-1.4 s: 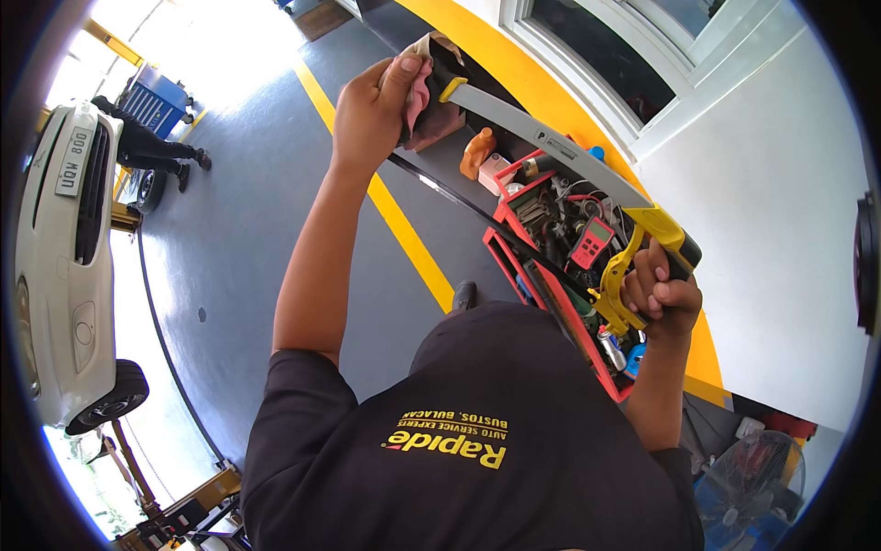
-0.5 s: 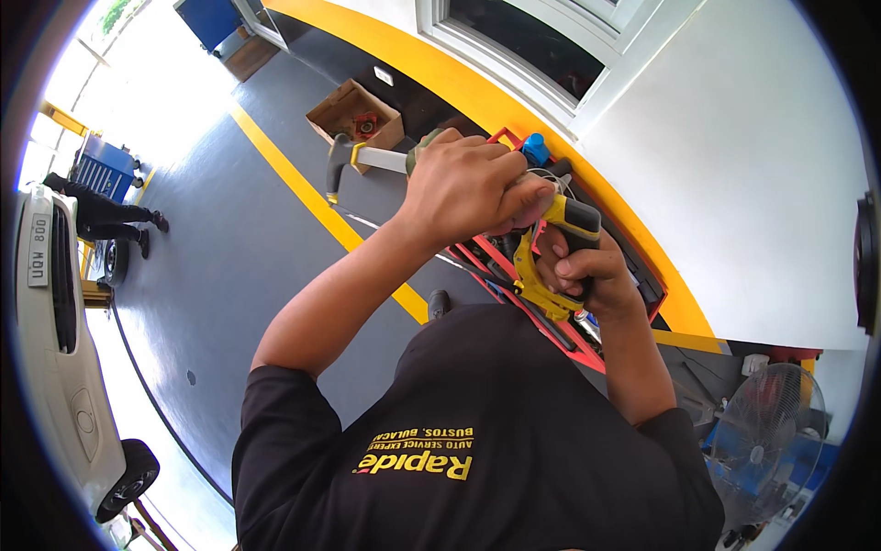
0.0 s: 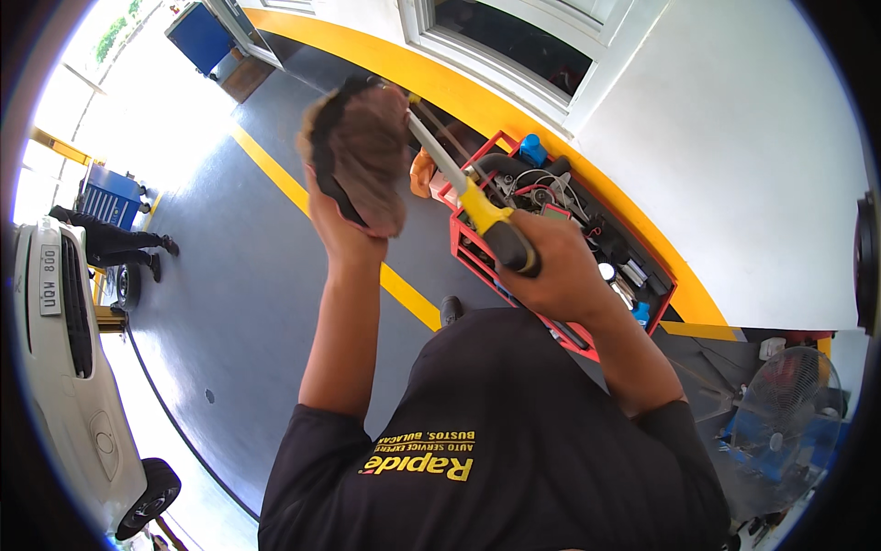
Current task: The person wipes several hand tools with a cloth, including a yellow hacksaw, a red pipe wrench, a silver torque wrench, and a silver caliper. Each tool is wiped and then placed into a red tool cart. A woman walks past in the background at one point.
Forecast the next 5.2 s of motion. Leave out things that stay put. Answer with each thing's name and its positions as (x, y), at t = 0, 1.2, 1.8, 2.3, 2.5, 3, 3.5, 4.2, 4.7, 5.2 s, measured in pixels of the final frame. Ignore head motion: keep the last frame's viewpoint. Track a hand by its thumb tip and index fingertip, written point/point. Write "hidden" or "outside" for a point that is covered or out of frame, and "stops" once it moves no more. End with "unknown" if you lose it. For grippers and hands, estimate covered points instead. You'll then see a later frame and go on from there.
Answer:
yellow hacksaw: (468, 196) (328, 256) (361, 247) (344, 248) (356, 253) (356, 263) (392, 269) (364, 284) (382, 283) (394, 281)
camouflage cleaning cloth: (361, 152) (386, 308) (412, 301) (613, 229) (461, 226) (467, 251) (583, 206) (530, 291) (508, 278) (531, 287)
left hand: (304, 147)/(342, 120) (360, 253)/(379, 249) (377, 251)/(380, 213) (382, 251)/(387, 225) (428, 263)/(433, 233) (405, 276)/(415, 250) (420, 288)/(431, 265) (415, 324)/(424, 306) (435, 326)/(438, 314) (455, 328)/(455, 317)
right hand: (505, 268)/(505, 245) (425, 289)/(420, 285) (478, 295)/(463, 261) (670, 235)/(641, 195) (468, 277)/(468, 259) (460, 295)/(451, 290) (581, 227)/(584, 211) (530, 302)/(519, 273) (501, 301)/(512, 284) (531, 319)/(534, 291)

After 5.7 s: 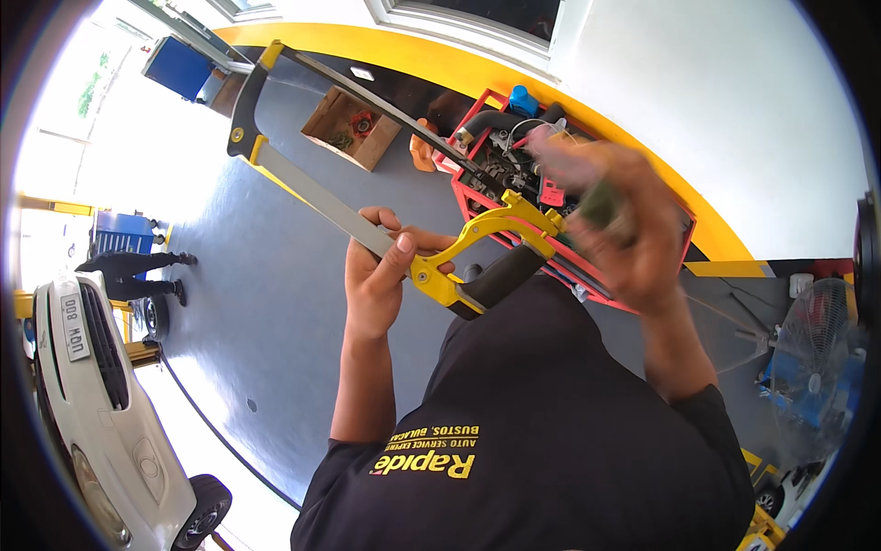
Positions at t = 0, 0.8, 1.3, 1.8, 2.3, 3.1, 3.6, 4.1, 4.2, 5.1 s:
yellow hacksaw: (379, 223) (340, 208) (338, 219) (376, 200) (387, 207) (356, 175) (357, 168) (354, 197) (349, 201) (322, 191)
camouflage cleaning cloth: (585, 186) (509, 184) (542, 211) (528, 215) (504, 258) (483, 200) (494, 187) (473, 229) (462, 221) (586, 190)
left hand: (405, 234)/(397, 226) (377, 209)/(374, 213) (348, 222)/(351, 216) (391, 213)/(399, 197) (359, 197)/(395, 186) (321, 173)/(352, 168) (334, 162)/(362, 158) (320, 196)/(340, 187) (309, 201)/(330, 190) (316, 205)/(329, 200)
right hand: (565, 217)/(571, 163) (524, 211)/(509, 172) (553, 221)/(549, 197) (548, 190)/(502, 198) (517, 284)/(461, 242) (513, 217)/(481, 170) (513, 212)/(491, 190) (472, 192)/(461, 159) (462, 185)/(451, 155) (591, 165)/(592, 159)

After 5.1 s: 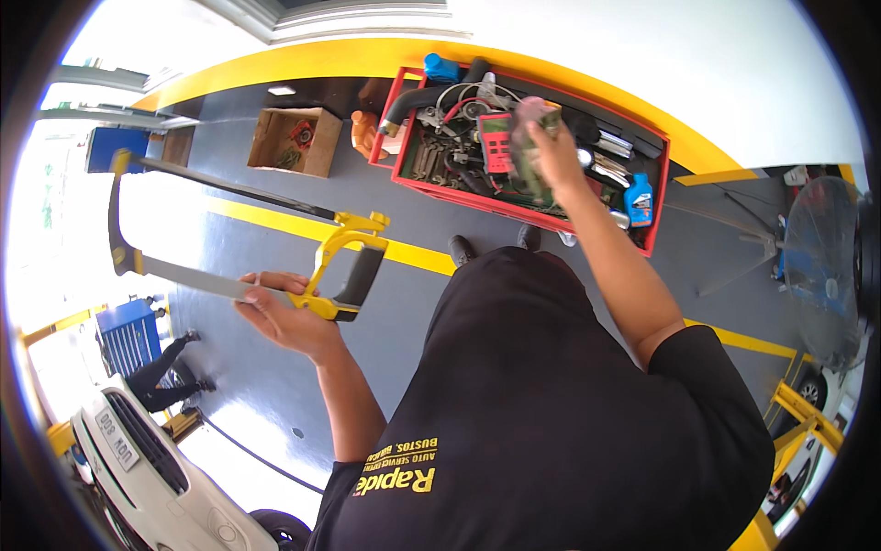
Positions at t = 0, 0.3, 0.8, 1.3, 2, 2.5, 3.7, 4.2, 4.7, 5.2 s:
yellow hacksaw: (248, 273) (334, 266) (382, 230) (404, 260) (484, 259) (540, 212) hidden hidden hidden hidden
camouflage cleaning cloth: (533, 149) (505, 138) (510, 200) (572, 215) (562, 265) (580, 268) (580, 266) (579, 288) (585, 303) (598, 281)
left hand: (246, 293)/(260, 274) (309, 266)/(323, 260) (388, 228)/(384, 225) (420, 248)/(422, 251) (503, 248)/(501, 252) (549, 219)/(540, 216) (518, 267)/(528, 263) (566, 170)/(570, 162) (525, 168)/(536, 151) (513, 188)/(528, 168)
right hand: (530, 121)/(531, 111) (491, 153)/(516, 127) (493, 206)/(494, 185) (564, 220)/(570, 199) (544, 255)/(544, 239) (572, 239)/(572, 244) (569, 241)/(570, 235) (574, 278)/(574, 271) (584, 292)/(580, 290) (606, 261)/(597, 256)

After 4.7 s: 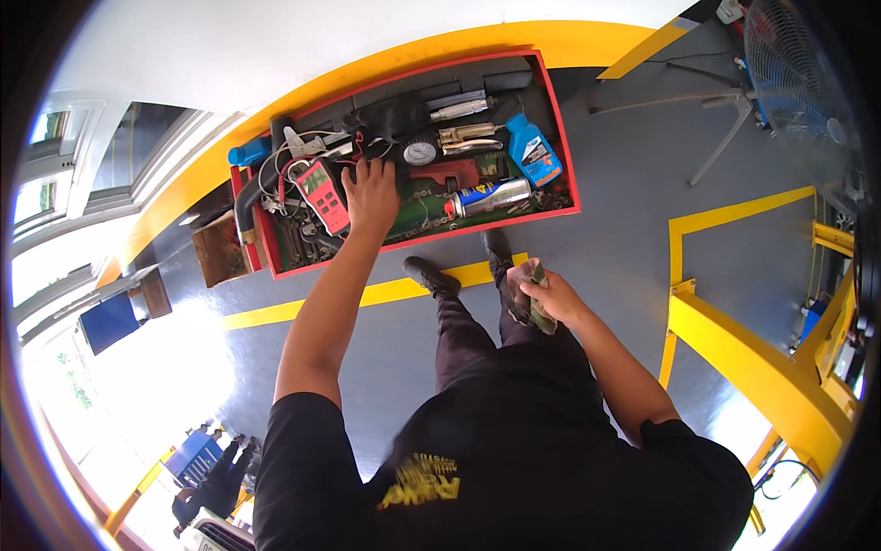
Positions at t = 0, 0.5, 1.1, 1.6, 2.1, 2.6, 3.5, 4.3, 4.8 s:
camouflage cleaning cloth: (530, 295) (521, 276) (383, 178) (390, 165) (417, 114) (219, 283) hidden (207, 461) (111, 308)
red pipe wrench: (443, 175) (443, 175) hidden hidden (427, 154) (313, 235) (207, 278) (230, 347) outside
red and black battery tester: (322, 197) (322, 202) (283, 209) (270, 225) (277, 225) stops
left hand: (387, 189)/(387, 164) (376, 225)/(377, 195) (343, 250)/(328, 230) (332, 250)/(312, 234) (341, 267)/(310, 246) (396, 371)/(390, 330) (267, 404)/(175, 320) (270, 460)/(228, 440) (244, 386)/(165, 351)
right hand: (522, 284)/(520, 281) (517, 252)/(511, 243) (409, 191)/(385, 161) (403, 182)/(392, 156) (398, 106)/(405, 77) unknown

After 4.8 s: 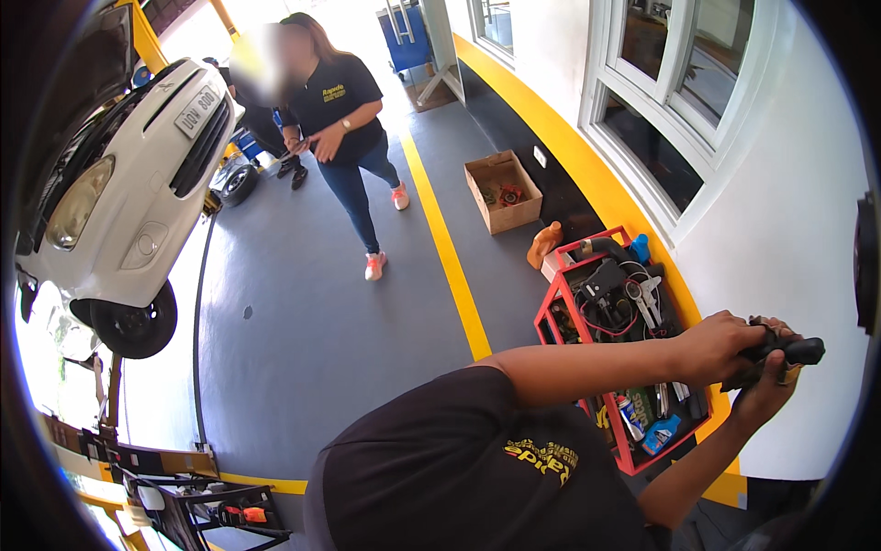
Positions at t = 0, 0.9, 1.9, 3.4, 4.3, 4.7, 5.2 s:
camouflage cleaning cloth: (764, 351) (764, 328) (742, 340) (664, 378) (750, 408) (778, 382) (743, 413)
red pipe wrench: (778, 354) (732, 323) (700, 350) (697, 371) (732, 365) (744, 364) (738, 372)
left hand: (744, 369)/(749, 350) (692, 344)/(700, 339) (695, 345)/(706, 343) (634, 392)/(628, 401) (662, 403)/(668, 395) (675, 409)/(679, 397) (657, 402)/(664, 395)
right hand: (776, 355)/(782, 331) (755, 329)/(763, 300) (723, 352)/(742, 348) (662, 366)/(661, 364) (780, 418)/(779, 382) (794, 354)/(792, 366) (794, 398)/(785, 359)

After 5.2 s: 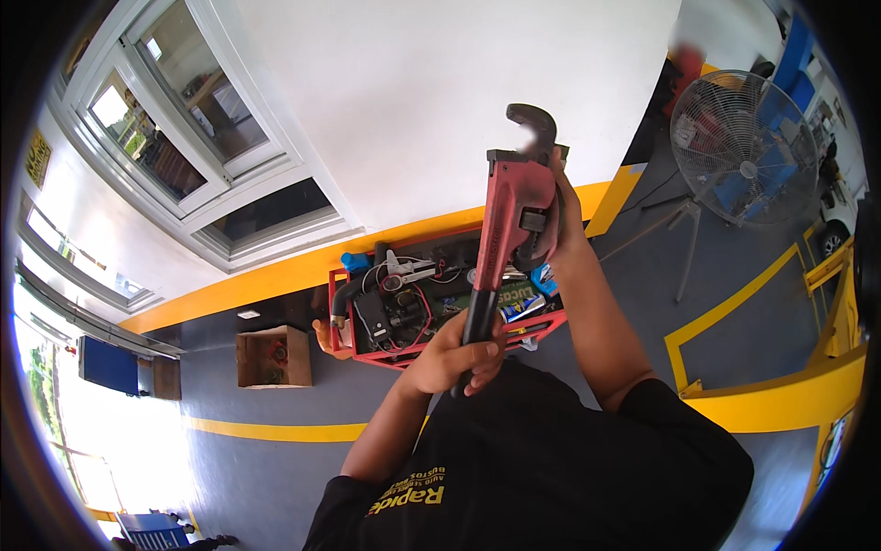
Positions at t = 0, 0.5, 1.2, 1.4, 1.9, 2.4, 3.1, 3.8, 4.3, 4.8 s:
camouflage cleaning cloth: (551, 220) (538, 168) (521, 194) (485, 240) (476, 243) (547, 169) (525, 196) (473, 248) (528, 199) (451, 267)
red pipe wrench: (501, 234) (506, 220) (506, 222) (486, 217) (486, 191) (508, 223) (494, 234) (460, 212) (467, 207) (449, 205)
left hand: (498, 350)/(494, 336) (506, 340)/(501, 329) (481, 308)/(467, 292) (469, 305)/(453, 282) (481, 309)/(455, 275) (503, 331)/(495, 319) (481, 330)/(472, 319) (468, 310)/(460, 302) (471, 310)/(466, 294) (464, 315)/(457, 299)
right hand: (561, 147)/(513, 152) (538, 154)/(515, 150) (565, 199)/(508, 177) (489, 245)/(471, 227) (484, 209)/(470, 223) (566, 136)/(542, 143) (549, 179)/(520, 169) (472, 234)/(471, 206) (562, 174)/(518, 161) (457, 264)/(447, 234)

